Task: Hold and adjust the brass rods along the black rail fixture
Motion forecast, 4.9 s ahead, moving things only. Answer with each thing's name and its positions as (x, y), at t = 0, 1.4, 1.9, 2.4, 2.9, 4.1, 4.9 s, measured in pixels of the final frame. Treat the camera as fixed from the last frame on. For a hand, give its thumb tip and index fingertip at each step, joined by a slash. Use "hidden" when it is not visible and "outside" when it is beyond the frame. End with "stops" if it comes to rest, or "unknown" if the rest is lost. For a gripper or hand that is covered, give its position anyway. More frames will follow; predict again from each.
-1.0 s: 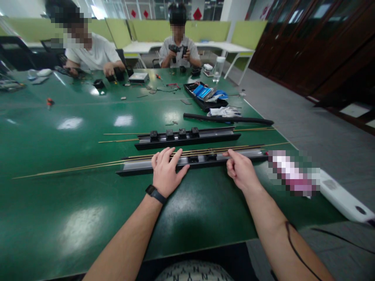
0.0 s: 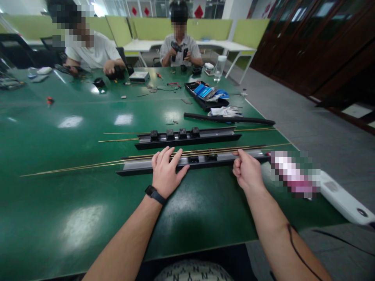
right hand: (238, 149)/(235, 153) (227, 150)/(225, 155) (227, 151)/(225, 155) (227, 150)/(225, 155) (226, 150)/(219, 157) (223, 151)/(217, 156) (216, 154)/(213, 157)

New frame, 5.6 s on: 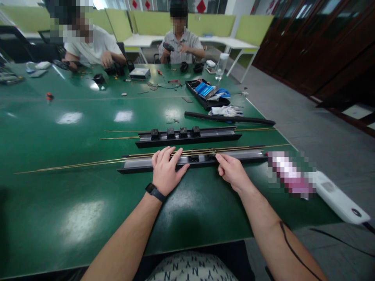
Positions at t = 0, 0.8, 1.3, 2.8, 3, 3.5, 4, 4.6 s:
right hand: (216, 154)/(212, 155) (230, 149)/(227, 153) (227, 150)/(224, 154) (232, 148)/(229, 154) (232, 148)/(226, 155) (231, 148)/(223, 158) (227, 149)/(219, 159) (228, 149)/(224, 156)

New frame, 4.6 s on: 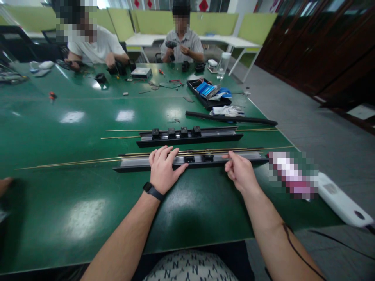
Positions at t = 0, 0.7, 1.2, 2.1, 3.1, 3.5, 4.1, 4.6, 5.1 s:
right hand: (228, 149)/(224, 156) (237, 149)/(234, 154) (230, 149)/(225, 155) (226, 150)/(222, 156) (234, 149)/(231, 154) (229, 150)/(225, 155) (230, 150)/(227, 155) stops

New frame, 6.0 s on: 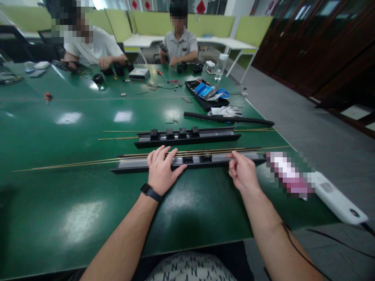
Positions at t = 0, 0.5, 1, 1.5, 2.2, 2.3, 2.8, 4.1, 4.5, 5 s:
right hand: (232, 150)/(228, 155) (234, 150)/(232, 155) (237, 149)/(235, 154) (224, 151)/(221, 156) stops

